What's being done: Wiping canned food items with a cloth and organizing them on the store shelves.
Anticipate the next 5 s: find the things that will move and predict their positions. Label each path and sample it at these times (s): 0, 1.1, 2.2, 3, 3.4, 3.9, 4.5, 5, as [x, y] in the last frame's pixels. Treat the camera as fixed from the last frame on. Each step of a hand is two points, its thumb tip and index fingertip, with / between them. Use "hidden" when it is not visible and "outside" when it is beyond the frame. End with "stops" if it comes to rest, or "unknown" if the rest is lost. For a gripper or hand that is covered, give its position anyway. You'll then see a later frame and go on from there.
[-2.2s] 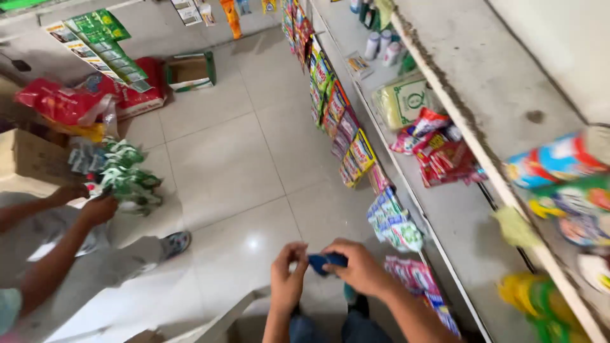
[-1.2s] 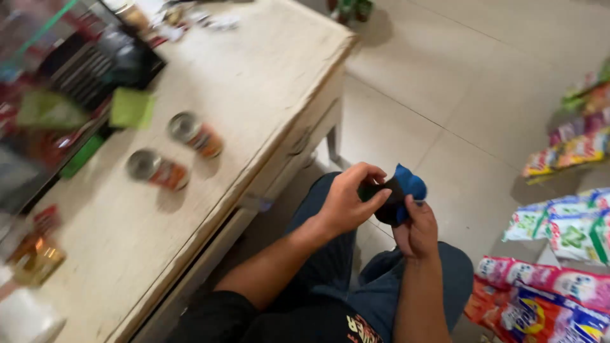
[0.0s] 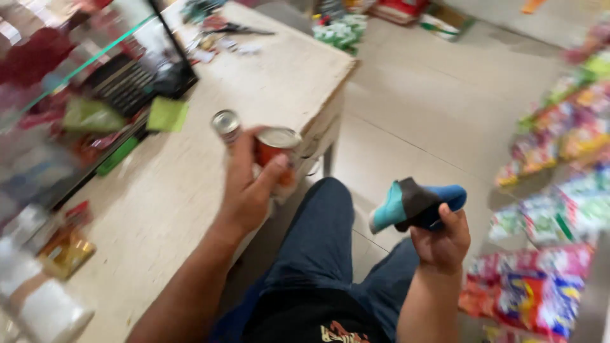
blue, black and teal cloth: [417, 204] [354, 292] [361, 289] [399, 203] [440, 181] [418, 189] [415, 186] [403, 215]
orange-labeled food can: [276, 157] hidden hidden [377, 183] [407, 174] [411, 180] [405, 176] [393, 192]
left hand: [280, 158]/[274, 134] [359, 241]/[390, 262] [358, 245]/[380, 269] [375, 192]/[389, 178] [410, 176]/[412, 160] [409, 168]/[426, 184] [411, 179]/[423, 186] [393, 200]/[405, 194]
right hand: [448, 208]/[434, 196] [322, 335]/[345, 299] [339, 340]/[357, 316] [415, 230]/[407, 224] [416, 221]/[429, 198] [414, 235]/[410, 209] [414, 219]/[417, 207] [458, 213]/[464, 212]

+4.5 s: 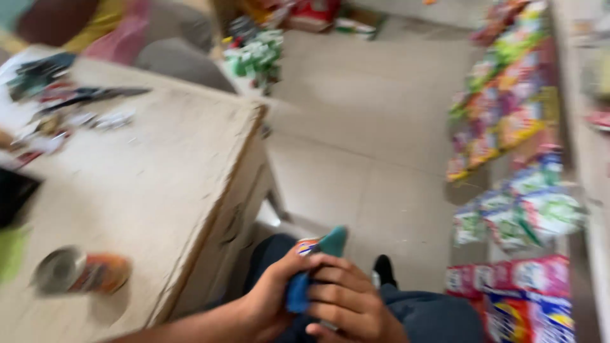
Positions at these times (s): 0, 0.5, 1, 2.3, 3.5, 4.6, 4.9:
blue, black and teal cloth: [313, 269] [320, 286] [320, 288] [330, 278] [317, 265] [323, 272] [326, 273]
orange-labeled food can: [306, 251] [307, 258] [310, 259] [321, 245] [309, 237] [312, 238] [314, 239]
left hand: [311, 256]/[330, 257] [304, 272]/[323, 255] [309, 272]/[325, 258] [320, 263]/[333, 245] [307, 245]/[330, 240] [309, 248]/[336, 252] [312, 250]/[335, 255]
right hand: [306, 327]/[310, 307] [359, 307]/[364, 307] [368, 298]/[376, 295] [371, 313]/[387, 310] [338, 264]/[331, 257] [386, 285]/[406, 261] [397, 313]/[397, 279]

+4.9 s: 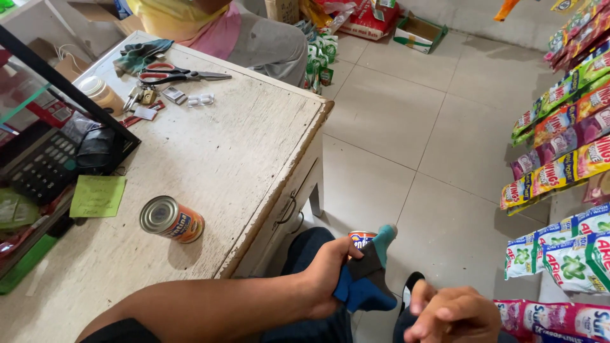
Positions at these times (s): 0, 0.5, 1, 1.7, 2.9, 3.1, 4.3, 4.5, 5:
blue, black and teal cloth: [368, 276] [372, 280] [356, 288] [363, 287] [374, 283] [373, 290] [443, 197] [460, 156] [471, 136]
orange-labeled food can: [360, 242] [368, 244] [349, 257] [356, 261] [359, 264] [360, 264] [441, 171] [459, 131] [464, 119]
left hand: [358, 250]/[379, 261] [364, 254]/[381, 261] [347, 266]/[371, 271] [354, 269]/[369, 268] [369, 266]/[384, 271] [374, 271]/[385, 270] [451, 164]/[459, 176] [473, 128]/[472, 142] [478, 115]/[480, 126]
right hand: [439, 327]/[444, 291] [421, 332]/[424, 333] [391, 324]/[394, 337] [369, 303]/[365, 296] [350, 326]/[358, 301] [361, 322]/[369, 310] [419, 205]/[451, 174] [473, 177]/[486, 162] [428, 207]/[428, 202]

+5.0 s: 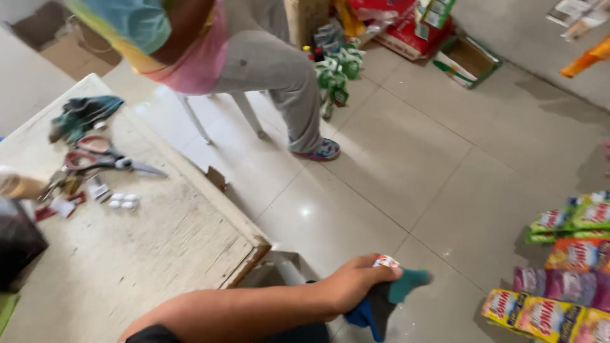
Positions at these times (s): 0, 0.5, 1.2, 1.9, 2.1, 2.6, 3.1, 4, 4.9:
blue, black and teal cloth: [383, 299] [342, 304] outside outside outside outside outside outside outside
left hand: [399, 272]/[403, 281] [346, 274]/[357, 289] [305, 320]/[320, 332] [319, 311]/[337, 328] [322, 313]/[340, 332] [334, 328]/outside outside outside [330, 327]/[358, 320]
right hand: [361, 296]/[364, 288] outside outside outside outside outside outside outside outside

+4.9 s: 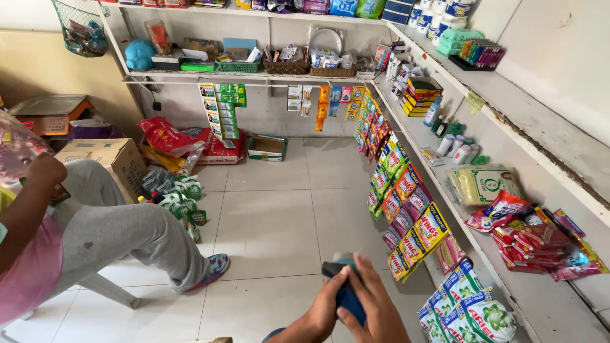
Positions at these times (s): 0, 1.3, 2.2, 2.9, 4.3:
blue, black and teal cloth: [345, 291] [331, 286] [341, 290] [338, 288] [336, 284]
left hand: [341, 269]/[353, 263] [318, 246]/[333, 241] [333, 257]/[349, 257] [329, 254]/[355, 260] [317, 244]/[345, 250]
right hand: [340, 309]/[351, 267] [329, 331]/[334, 295] [338, 314]/[345, 275] [337, 317]/[349, 273] [337, 317]/[345, 277]

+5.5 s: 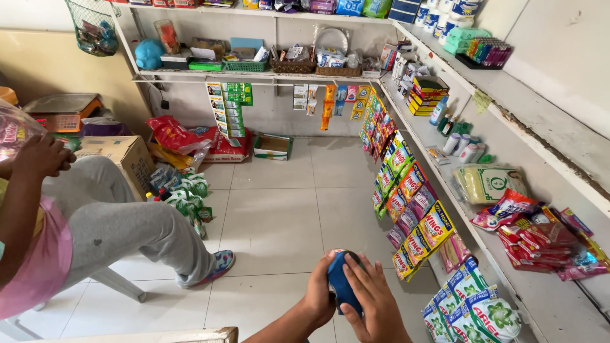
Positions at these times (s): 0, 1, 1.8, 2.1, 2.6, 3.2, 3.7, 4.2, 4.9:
blue, black and teal cloth: [343, 283] [342, 284] [343, 272] [340, 276] [340, 271] [337, 279] [335, 279] [345, 258] [345, 258]
orange-labeled food can: [337, 253] [339, 257] [334, 286] hidden hidden hidden [333, 249] [335, 276] [335, 273]
right hand: [342, 304]/[347, 265] [346, 304]/[345, 272] [347, 295]/[346, 259] [348, 297]/[342, 266] [347, 293]/[341, 262] [345, 312]/[336, 276] [351, 302]/[336, 271] [355, 285]/[349, 252] [349, 289]/[347, 244]

